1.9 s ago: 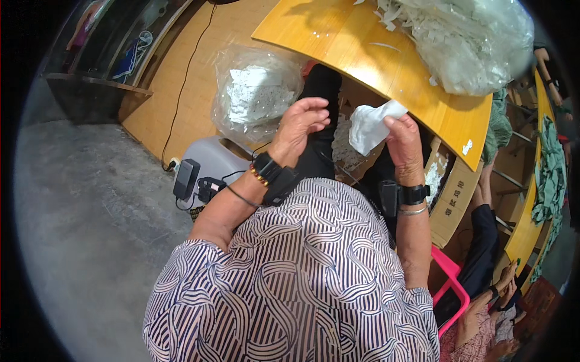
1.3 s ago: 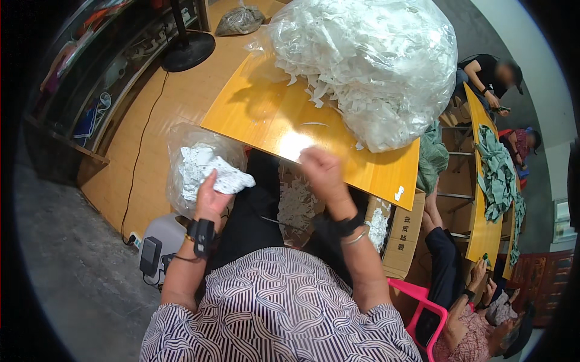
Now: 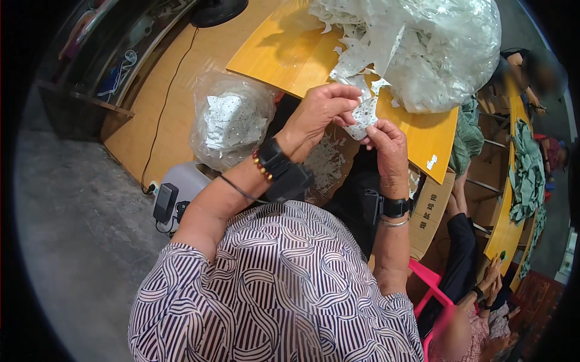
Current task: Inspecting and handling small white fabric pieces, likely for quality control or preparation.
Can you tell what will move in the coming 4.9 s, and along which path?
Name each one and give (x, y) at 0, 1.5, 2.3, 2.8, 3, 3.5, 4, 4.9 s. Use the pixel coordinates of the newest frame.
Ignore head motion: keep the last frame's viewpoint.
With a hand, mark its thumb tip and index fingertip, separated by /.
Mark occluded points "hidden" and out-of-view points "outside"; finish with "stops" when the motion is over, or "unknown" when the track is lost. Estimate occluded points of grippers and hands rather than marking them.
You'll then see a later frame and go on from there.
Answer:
white speckled fabric piece: (362, 112) (333, 103) (322, 116) (341, 133) (341, 133) (323, 155) (313, 136) (312, 158)
left hand: (351, 101)/(356, 91) (314, 103)/(318, 91) (318, 104)/(327, 95) (330, 132)/(333, 117) (336, 146)/(337, 140) (333, 142)/(337, 148) (308, 105)/(323, 110) (320, 151)/(328, 128)
right hand: (370, 128)/(369, 130) (334, 122)/(339, 121) (330, 127)/(334, 112) (354, 121)/(348, 121) (351, 121)/(345, 124) (347, 129)/(342, 135) (354, 143)/(347, 140) (349, 140)/(344, 145)

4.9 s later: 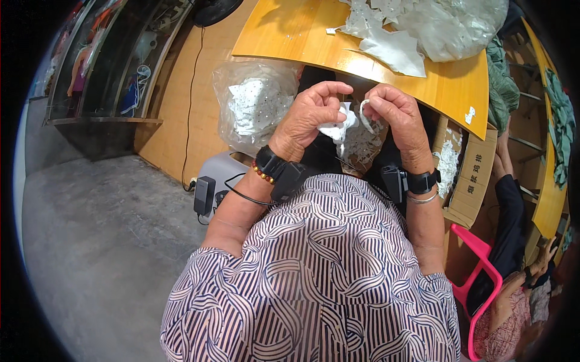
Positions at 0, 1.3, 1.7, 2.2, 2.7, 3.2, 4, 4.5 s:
white speckled fabric piece: (338, 126) (342, 115) (352, 129) (349, 119) (344, 137) (341, 87) (361, 108) (364, 103)
left hand: (344, 116)/(349, 92) (346, 131)/(348, 78) (360, 118)/(366, 102) (349, 104)/(353, 96) (358, 123)/(359, 114) (335, 77)/(341, 68) (308, 90)/(314, 75) (365, 92)/(374, 80)
right hand: (374, 100)/(369, 106) (350, 122)/(345, 114) (376, 90)/(369, 82) (371, 118)/(367, 119) (363, 120)/(363, 120) (371, 109)/(365, 117) (356, 98)/(349, 90) (388, 82)/(380, 75)

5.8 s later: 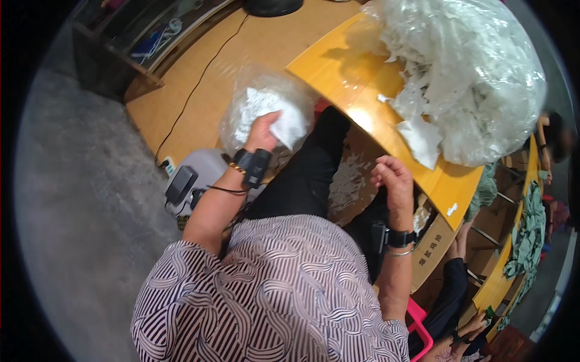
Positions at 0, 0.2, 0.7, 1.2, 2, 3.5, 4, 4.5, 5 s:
white speckled fabric piece: (287, 125) (251, 125) hidden hidden hidden hidden hidden hidden hidden
white speckled fabric piece: (420, 140) (420, 140) (407, 132) (418, 143) (418, 178) (382, 219) (360, 203) (380, 192) (371, 209)
white speckled fabric piece with tab: hidden hidden (404, 101) (403, 112) (376, 74) (390, 86) stops
left hand: (279, 110)/(287, 105) (249, 118)/(248, 122) (279, 125)/(284, 123) (391, 139)/(398, 149) (395, 85)/(401, 96) (379, 207)/(399, 169) (363, 187)/(367, 179) (386, 177)/(391, 171) (382, 199)/(386, 192)
right hand: (380, 166)/(377, 162) (388, 161)/(386, 157) (410, 149)/(413, 146) (443, 134)/(433, 124) (440, 160)/(432, 151) (370, 191)/(369, 187) (377, 186)/(376, 173) (411, 177)/(403, 168) (388, 187)/(388, 174)

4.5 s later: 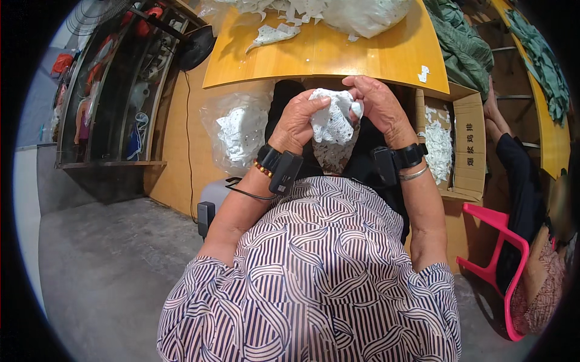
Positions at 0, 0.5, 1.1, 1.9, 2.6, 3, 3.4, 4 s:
white speckled fabric piece: (333, 117) (334, 137) (309, 120) (311, 124) (312, 124) (314, 131) (298, 119) (311, 113)
left hand: (329, 100)/(337, 92) (337, 121)/(346, 113) (301, 96)/(309, 96) (313, 107)/(319, 99) (307, 104)/(312, 97) (318, 114)/(322, 106) (286, 98)/(292, 95) (309, 111)/(306, 94)
right hand: (356, 82)/(346, 82) (339, 106)/(333, 96) (348, 95)/(344, 87) (327, 103)/(326, 112) (327, 111)/(329, 116) (331, 107)/(335, 113) (351, 98)/(354, 104) (327, 108)/(328, 108)

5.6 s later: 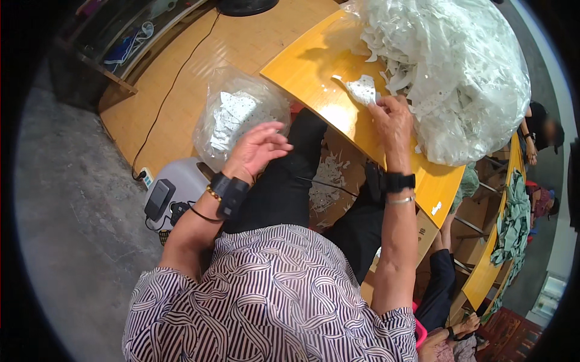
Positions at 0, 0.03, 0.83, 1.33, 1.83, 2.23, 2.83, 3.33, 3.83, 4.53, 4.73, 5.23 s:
white speckled fabric piece with tab: (362, 90) (359, 93) (352, 173) (365, 204) (359, 206) (351, 217) (356, 210) (373, 220) (352, 213) (354, 183) (355, 194) (352, 215)
left hand: (268, 131)/(276, 126) (279, 133)/(287, 128) (356, 152)/(358, 147) (361, 180)/(365, 174) (362, 175)/(363, 170) (368, 189)/(372, 186) (360, 192)/(360, 188) (385, 204)/(391, 188) (371, 194)/(371, 193) (358, 145)/(368, 147) (358, 155)/(365, 157) (362, 193)/(364, 189)
right hand: (371, 107)/(379, 103) (371, 110)/(377, 107) (371, 179)/(373, 167) (379, 192)/(377, 186) (375, 193)/(375, 186) (367, 208)/(369, 192) (370, 194)/(367, 191) (397, 198)/(394, 194) (378, 176)/(380, 181) (353, 182)/(360, 169) (395, 192)/(377, 174) (372, 185)/(367, 183)

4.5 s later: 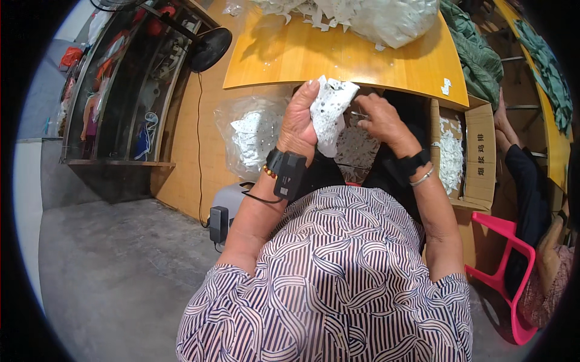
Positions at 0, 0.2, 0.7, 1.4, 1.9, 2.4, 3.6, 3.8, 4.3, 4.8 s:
white speckled fabric piece with tab: (330, 111) (335, 119) (345, 138) (356, 151) (368, 160) (335, 119) (358, 124) (359, 128) (348, 129) (350, 134)
left hand: (313, 81)/(327, 77) (321, 88)/(332, 86) (349, 116)/(353, 113) (358, 139)/(368, 136) (366, 165)/(372, 159) (332, 93)/(341, 86) (337, 108)/(342, 106) (347, 107)/(349, 105) (343, 110)/(342, 109) (339, 112)/(340, 111)
right hand: (362, 120)/(360, 105) (380, 95)/(359, 94) (353, 104)/(352, 107) (352, 115)/(354, 116) (349, 133)/(356, 130) (361, 113)/(358, 103) (360, 92)/(355, 97) (355, 98)/(351, 101) (356, 129)/(343, 100) (353, 131)/(344, 105)

